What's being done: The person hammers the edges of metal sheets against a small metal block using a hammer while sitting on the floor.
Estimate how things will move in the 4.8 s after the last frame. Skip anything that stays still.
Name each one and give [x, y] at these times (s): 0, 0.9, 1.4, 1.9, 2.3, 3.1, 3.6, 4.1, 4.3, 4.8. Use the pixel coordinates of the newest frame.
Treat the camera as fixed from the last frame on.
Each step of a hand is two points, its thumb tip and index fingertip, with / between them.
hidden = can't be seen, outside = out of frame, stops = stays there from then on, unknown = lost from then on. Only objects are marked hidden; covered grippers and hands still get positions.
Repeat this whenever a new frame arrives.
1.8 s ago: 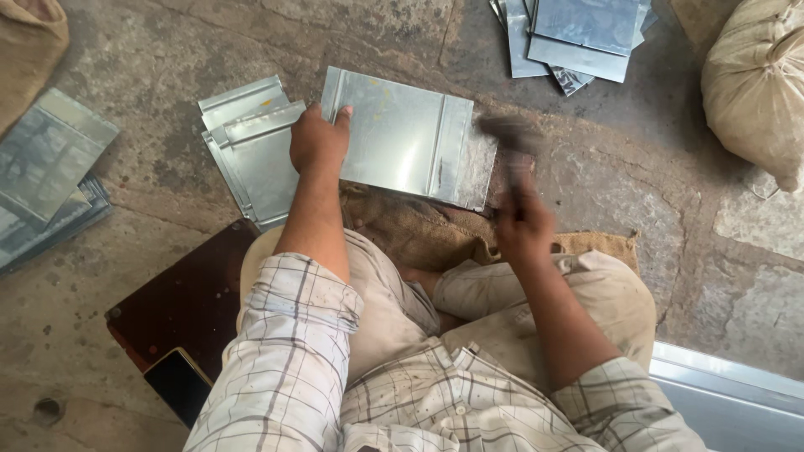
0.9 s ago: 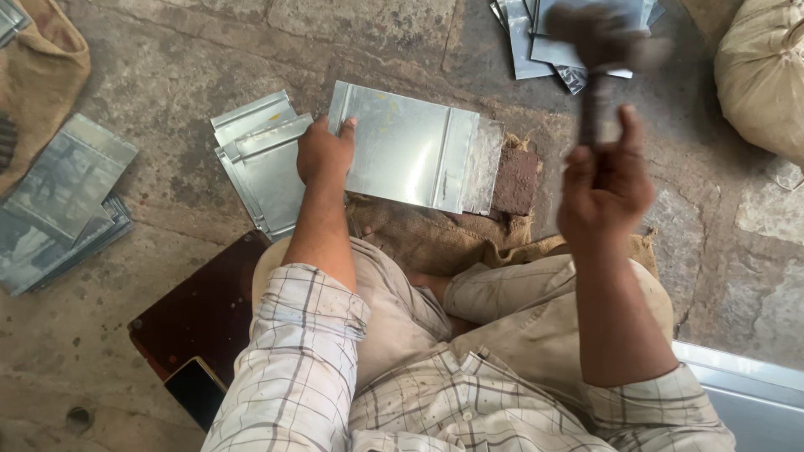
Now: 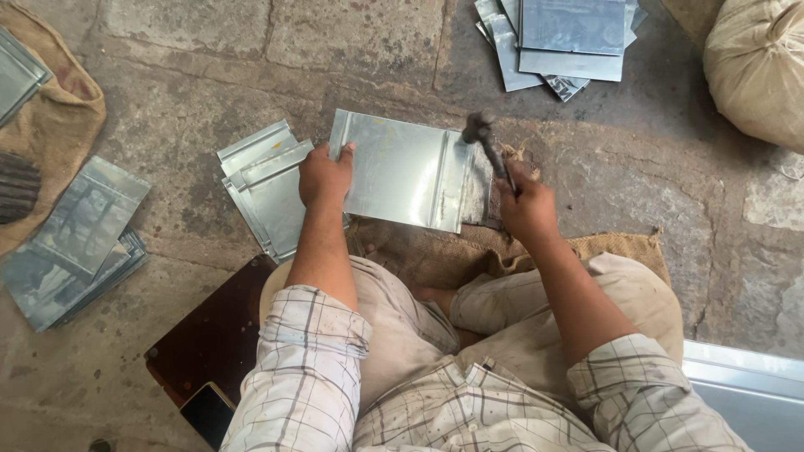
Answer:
ball-peen hammer: [491, 153] [501, 128] [537, 153] [745, 141] [508, 124] [635, 56] [500, 153] [559, 174] [510, 143] [514, 184]
shiny metal sheet with folded edges: [398, 169] [414, 176] stops
left hand: [352, 145]/[328, 146] [370, 149]/[339, 145] [370, 150]/[339, 147] [369, 149]/[342, 148] [370, 151]/[343, 150] [370, 150]/[345, 151] stops
right hand: [505, 173]/[511, 156] [522, 167]/[531, 150] [551, 176]/[539, 163] [742, 152]/[711, 122] [526, 159]/[528, 147] [619, 108]/[601, 122] [522, 186]/[523, 175] [570, 184]/[554, 200] [527, 190]/[534, 175] [512, 195]/[516, 176]

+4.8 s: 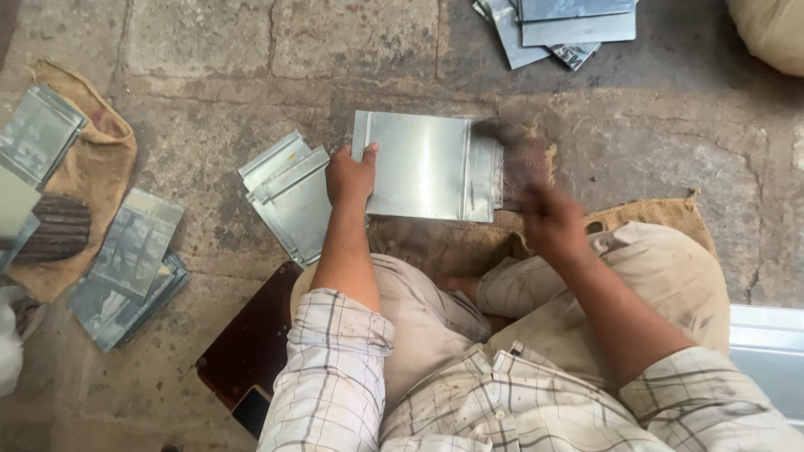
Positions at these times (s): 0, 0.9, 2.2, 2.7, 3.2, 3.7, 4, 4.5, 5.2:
ball-peen hammer: [523, 163] [549, 95] [525, 117] [498, 186] [765, 188] [727, 56] [534, 181] [773, 206] [750, 225]
shiny metal sheet with folded edges: [423, 166] [426, 164] [421, 155] [423, 154] [422, 149] stops
left hand: [375, 145]/[358, 156] [372, 141]/[358, 153] [367, 141]/[354, 151] [366, 139]/[352, 147] [366, 140]/[358, 151] [364, 136]/[349, 141] stops
right hand: [522, 175]/[524, 155] [565, 146]/[576, 126] [551, 175]/[561, 152] [514, 208]/[522, 188] [691, 180]/[689, 171] [701, 138]/[706, 131] [538, 212]/[538, 194] [689, 193]/[684, 192] [680, 209]/[661, 215]

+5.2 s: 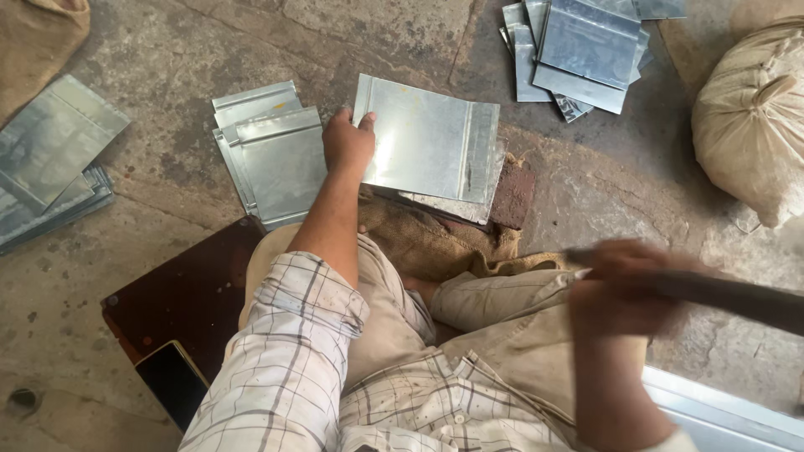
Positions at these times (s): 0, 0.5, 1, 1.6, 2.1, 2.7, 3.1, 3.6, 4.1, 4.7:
ball-peen hammer: [729, 295] [626, 221] [516, 236] [508, 233] [510, 228] [525, 230] [525, 230] [525, 230] [525, 230] [534, 227]
shiny metal sheet with folded edges: [423, 138] [421, 140] [418, 141] [447, 158] [428, 161] [430, 166] [431, 167] [430, 165] [412, 144] [408, 143]
left hand: [372, 115]/[353, 115] [368, 115]/[352, 112] [369, 118]/[361, 129] [372, 151]/[389, 138] [380, 144]/[359, 162] [391, 138]/[368, 150] [390, 138]/[366, 144] [378, 130]/[364, 137] [365, 119]/[343, 133] [362, 120]/[339, 133]
right hand: [658, 268]/[640, 269] [566, 254]/[587, 244] [511, 261]/[510, 249] [496, 244]/[494, 243] [501, 235]/[497, 229] [630, 340]/[613, 318] outside/[661, 424] [635, 419]/[646, 397] [549, 219]/[567, 216] [523, 235]/[521, 236]

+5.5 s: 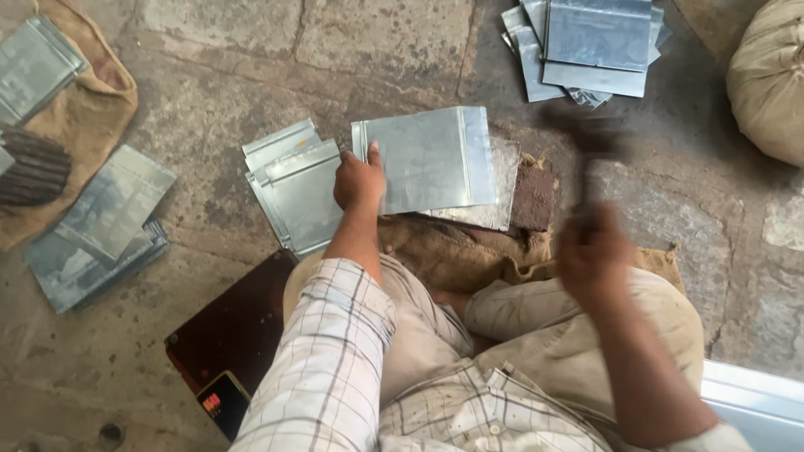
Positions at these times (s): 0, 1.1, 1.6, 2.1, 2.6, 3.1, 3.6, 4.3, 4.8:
ball-peen hammer: [588, 176] [525, 221] [562, 240] [753, 295] [625, 179] [531, 187] [552, 221] [534, 190] [591, 225]
shiny metal sheet with folded edges: [423, 159] [428, 160] [431, 166] [434, 169] [436, 172] [439, 164] [437, 174] stops
left hand: [376, 144]/[355, 161] [378, 145]/[357, 150] [381, 144]/[360, 147] [385, 147]/[361, 144] [389, 148]/[362, 142] [390, 146]/[363, 140] [393, 148]/[364, 141] [397, 153]/[367, 147] [397, 154]/[368, 147]
right hand: [577, 223]/[580, 220] [522, 260]/[526, 259] [549, 251]/[542, 264] [676, 289]/[648, 258] [636, 224]/[605, 237] [549, 225]/[541, 241] [556, 244]/[544, 251] [539, 222]/[541, 232] [566, 227]/[550, 239]

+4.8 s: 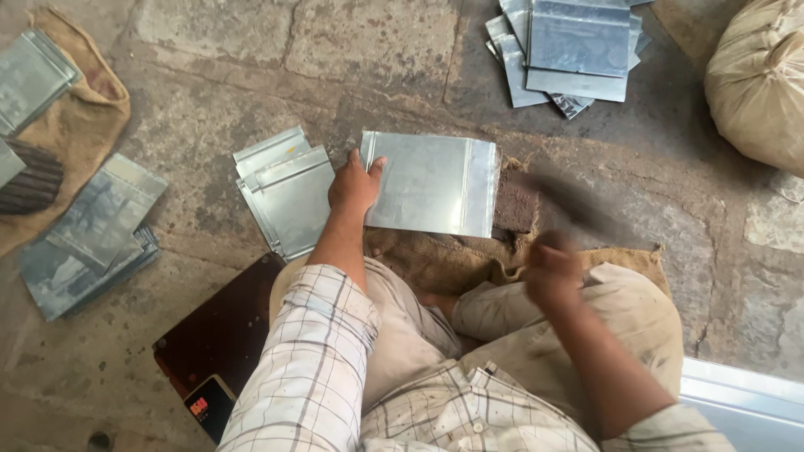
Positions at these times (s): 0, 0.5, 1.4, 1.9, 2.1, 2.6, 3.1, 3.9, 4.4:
ball-peen hammer: [565, 223] [759, 263] [490, 205] [697, 273] [497, 194] [614, 224] [756, 158] [494, 186] [503, 166]
shiny metal sheet with folded edges: [426, 183] [426, 191] [425, 192] stops
left hand: [383, 159]/[356, 152] [382, 164]/[353, 153] [381, 166]/[354, 155] [396, 174]/[351, 161] stops
right hand: [546, 227]/[531, 239] [715, 282]/[670, 243] [508, 233]/[508, 237] [613, 253]/[595, 234] [515, 220]/[511, 229] [577, 239]/[566, 221] [669, 219]/[639, 187] [517, 201]/[515, 198] [511, 201]/[513, 199]

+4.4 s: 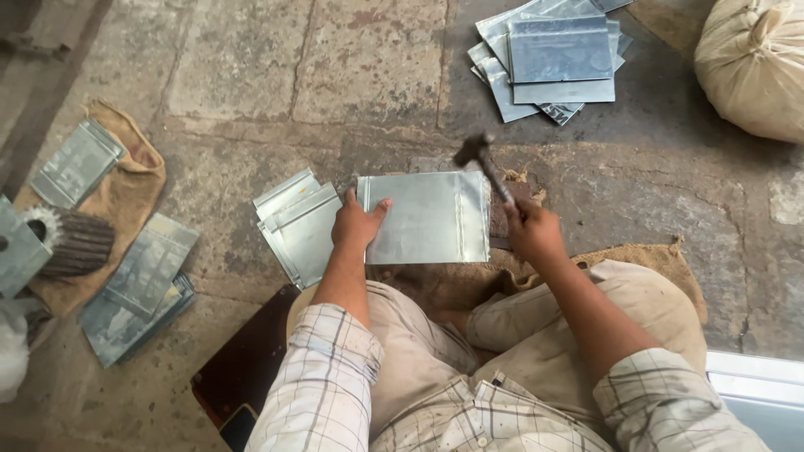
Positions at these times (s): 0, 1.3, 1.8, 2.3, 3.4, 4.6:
ball-peen hammer: [494, 178] [525, 233] [527, 231] [520, 234] [523, 234] [541, 236]
shiny metal sheet with folded edges: [423, 217] [413, 201] [438, 201] [431, 199] [421, 195] [443, 218]
left hand: [392, 202]/[348, 189] [349, 207]/[354, 208] [465, 257]/[470, 261] [415, 223]/[405, 239] [481, 194]/[470, 200] [392, 203]/[369, 191]
right hand: [506, 210]/[508, 208] [510, 248]/[517, 250] [519, 249]/[518, 247] [511, 252]/[510, 246] [516, 254]/[517, 245] [533, 239]/[535, 246]

